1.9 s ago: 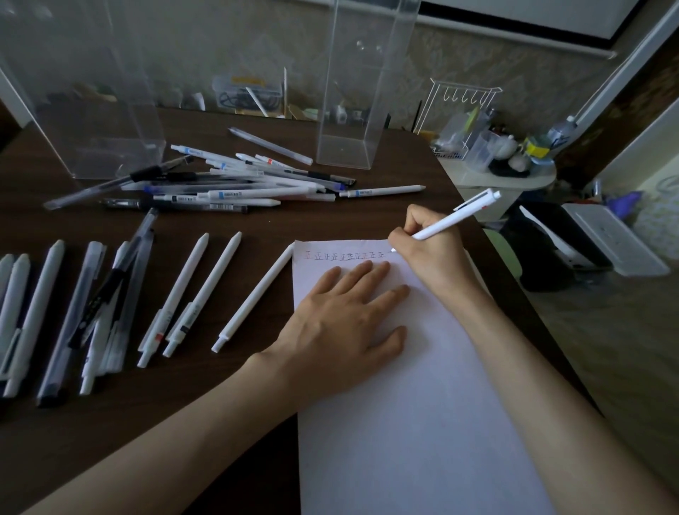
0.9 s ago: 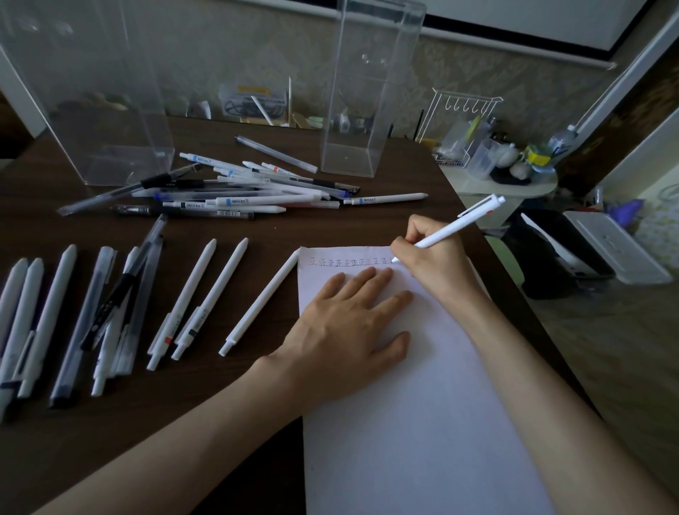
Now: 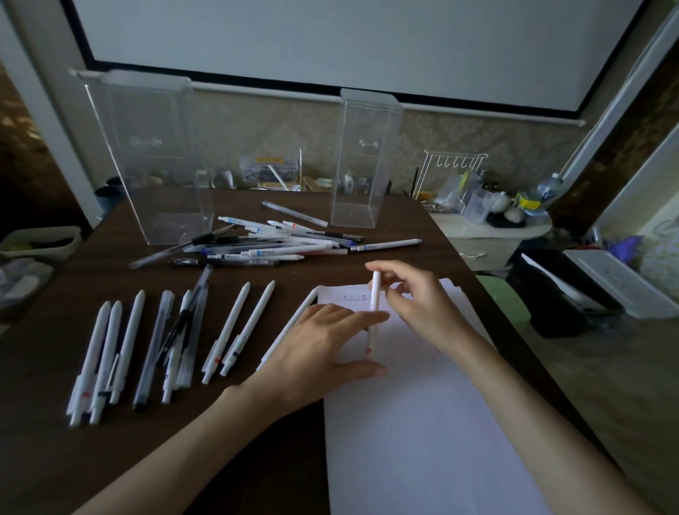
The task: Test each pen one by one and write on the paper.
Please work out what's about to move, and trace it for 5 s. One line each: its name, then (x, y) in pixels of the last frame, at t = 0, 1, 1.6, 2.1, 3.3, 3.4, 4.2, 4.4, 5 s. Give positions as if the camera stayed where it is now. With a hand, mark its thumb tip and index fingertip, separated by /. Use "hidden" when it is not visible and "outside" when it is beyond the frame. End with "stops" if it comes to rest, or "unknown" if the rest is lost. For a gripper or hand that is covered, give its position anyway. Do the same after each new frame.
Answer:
white click pen with red label: (373, 308) (243, 306) (251, 311) stops
white click pen with blue label: (284, 250) (282, 252) (405, 260) (431, 257) (444, 267) (446, 266) (445, 267) (447, 266) (415, 288)
white click pen with red label: (226, 332) (207, 303) (206, 332) stops
white click pen with black label: (248, 328) (216, 304) (217, 339) stops
white click pen with black label: (287, 328) (226, 298) (230, 323) stops
left hand: (390, 371)/(391, 314) (271, 353)/(255, 329) (361, 337)/(352, 330) (426, 352)/(428, 314) (426, 349)/(429, 313) (425, 349)/(427, 315) (425, 349)/(427, 316) (424, 349)/(426, 316) (413, 332)/(397, 298)
right hand: (383, 288)/(364, 264) (288, 255)/(287, 246) (357, 269)/(399, 274) (409, 256)/(416, 255) (407, 276)/(423, 283) (409, 276)/(426, 281) (407, 278)/(424, 284) (410, 278)/(427, 283) (401, 274)/(397, 257)

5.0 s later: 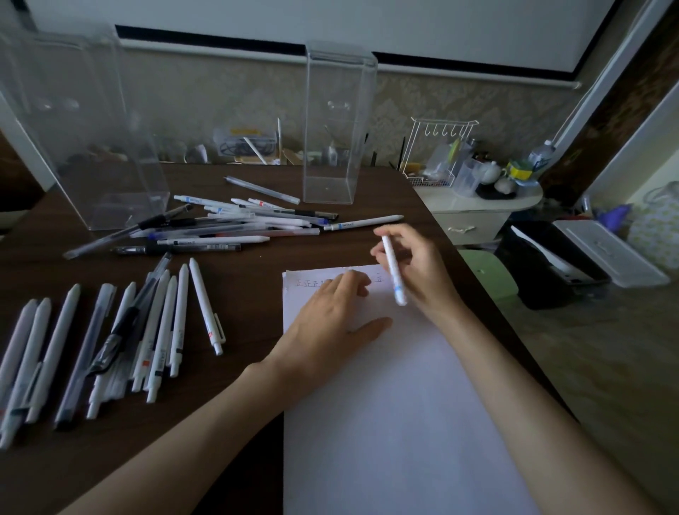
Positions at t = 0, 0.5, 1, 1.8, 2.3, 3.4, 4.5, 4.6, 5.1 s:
white click pen with blue label: (394, 270) (370, 274) (263, 295) (243, 313) stops
white click pen with black label: (214, 240) (214, 240) (214, 240) (216, 241) (249, 246) (397, 266) (439, 250) stops
left hand: (388, 320)/(372, 282) (391, 335)/(382, 298) (299, 353)/(283, 304) (323, 365)/(322, 317) (320, 365)/(318, 323) (392, 361)/(391, 334) (407, 351)/(407, 300) stops
right hand: (378, 255)/(373, 237) (358, 258)/(353, 241) (355, 271)/(344, 265) (238, 236)/(227, 233) (241, 255)/(255, 245) (375, 256)/(401, 274) (393, 261)/(407, 268) stops

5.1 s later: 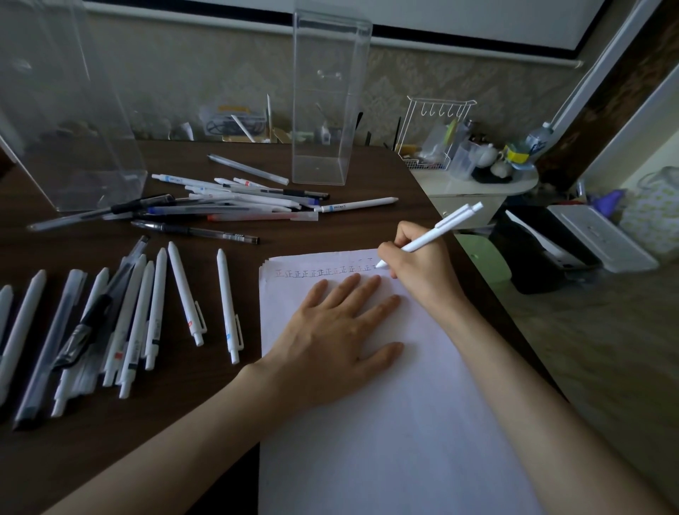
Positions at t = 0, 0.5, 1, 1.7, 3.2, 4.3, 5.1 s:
white click pen with red label: (186, 293) (186, 293) (186, 293) (186, 293) (164, 269) (173, 296) (173, 296)
white click pen with blue label: (228, 306) (228, 306) (228, 306) (228, 306) (177, 271) (189, 309) (189, 309)
white click pen with black label: (430, 235) (429, 235) (433, 232) (366, 273) (193, 263) (224, 281) (224, 281)
clear gel pen with black cap: (195, 231) (195, 231) (195, 231) (195, 231) (275, 225) (384, 260) (431, 237)
left hand: (398, 342)/(401, 286) (399, 341)/(401, 284) (395, 319)/(379, 275) (385, 332)/(385, 290) (247, 330)/(234, 306) (359, 290)/(335, 277) (367, 322)/(378, 301)
right hand: (385, 248)/(405, 255) (383, 250)/(403, 256) (371, 226)/(391, 243) (367, 245)/(348, 230) (299, 229)/(300, 228) (363, 264)/(350, 270) (391, 244)/(408, 256)

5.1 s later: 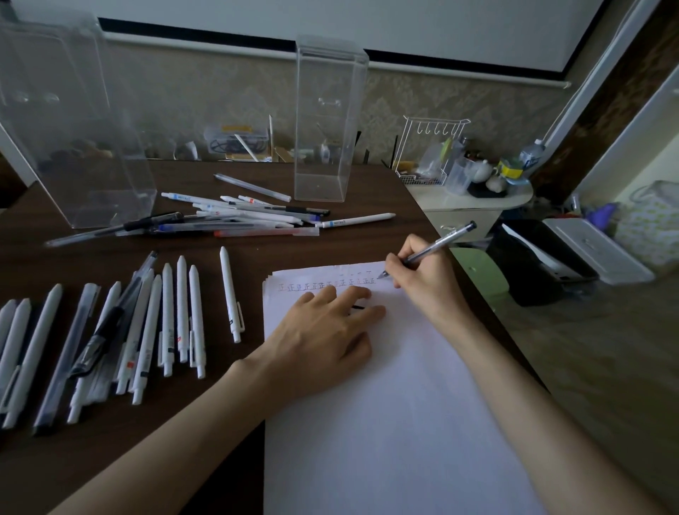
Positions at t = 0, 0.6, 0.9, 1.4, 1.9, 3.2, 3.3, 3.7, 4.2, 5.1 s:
clear gel pen with black cap: (428, 251) (428, 250) (429, 250) (442, 248) (397, 268) (178, 285) (176, 285) stops
translucent red gel pen: (266, 233) (266, 233) (266, 233) (266, 233) (266, 233) (264, 234) (264, 234) (351, 218) (391, 265) (435, 262)
left hand: (367, 333)/(377, 313) (367, 333)/(380, 311) (368, 333)/(380, 312) (343, 299)/(352, 267) (350, 292)/(355, 286) (177, 309)/(158, 306) (180, 313)/(156, 310) (267, 294)/(254, 286) (353, 289)/(348, 301) (370, 314)/(364, 313)
right hand: (389, 258)/(405, 269) (392, 258)/(408, 268) (391, 259)/(406, 269) (393, 242)/(401, 249) (376, 254)/(377, 275) (282, 227)/(284, 223) (280, 228)/(284, 223) (333, 247)/(331, 250) (360, 275)/(352, 281) (393, 266)/(411, 270)

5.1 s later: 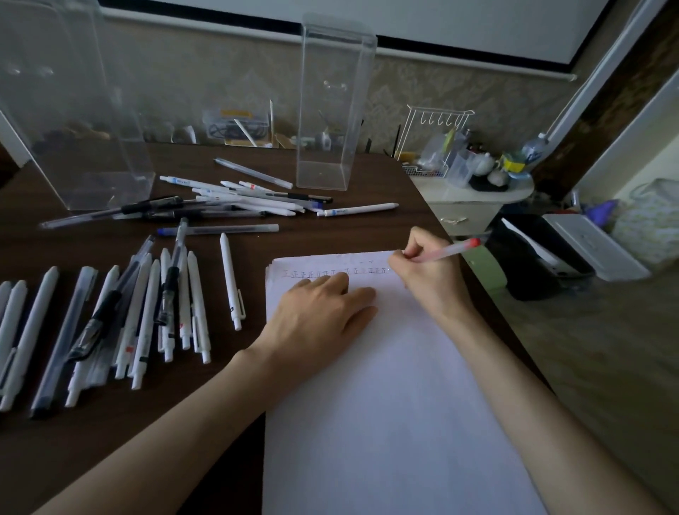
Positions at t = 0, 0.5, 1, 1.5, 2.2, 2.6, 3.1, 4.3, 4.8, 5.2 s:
translucent red gel pen: (439, 253) (440, 252) (438, 254) (425, 266) (445, 276) outside outside hidden hidden hidden
white click pen with blue label: (358, 209) (358, 209) (358, 209) (358, 209) (358, 209) (358, 209) (358, 209) (357, 221) (392, 262) (393, 258)
left hand: (372, 304)/(365, 303) (366, 300)/(364, 303) (334, 283)/(349, 258) (357, 284)/(352, 272) (386, 307)/(390, 291) (633, 512)/(581, 389) outside/(603, 462) (305, 341)/(304, 317) (306, 339)/(304, 313) (312, 334)/(309, 312)
right hand: (396, 257)/(415, 261) (399, 260)/(417, 263) (399, 260)/(419, 264) (386, 239)/(376, 271) (405, 260)/(384, 281) (661, 384)/(649, 406) outside (347, 216)/(350, 213) (336, 268)/(372, 277) (377, 243)/(376, 228)

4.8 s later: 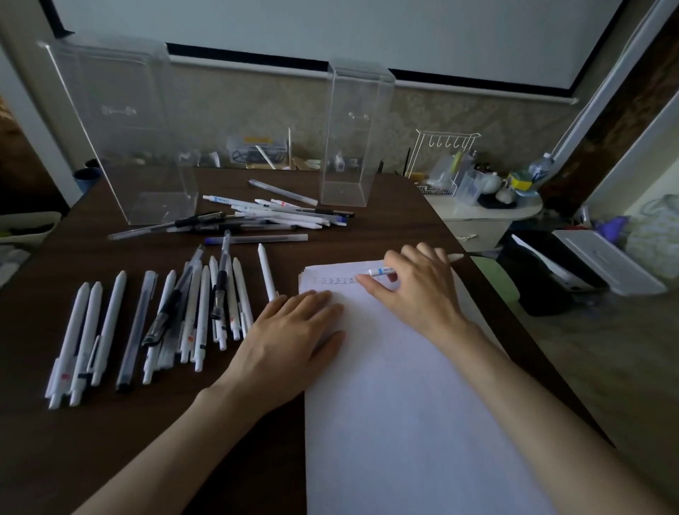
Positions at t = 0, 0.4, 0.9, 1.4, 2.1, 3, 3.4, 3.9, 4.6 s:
white click pen with blue label: (412, 267) (412, 264) (459, 263) (453, 249) (457, 248) (405, 269) (398, 273) (286, 267) (275, 275)
left hand: (338, 333)/(333, 313) (344, 329)/(338, 312) (435, 329)/(429, 295) (429, 328)/(424, 301) (433, 327)/(428, 297) (416, 300)/(397, 256) (438, 327)/(410, 308) (330, 322)/(298, 310) (321, 320)/(287, 287)
right hand: (362, 272)/(394, 281) (398, 251)/(396, 237) (411, 241)/(422, 253) (416, 258)/(431, 264) (420, 260)/(437, 264) (415, 257)/(405, 234) (404, 251)/(389, 239) (379, 273)/(370, 269) (297, 232)/(297, 226)

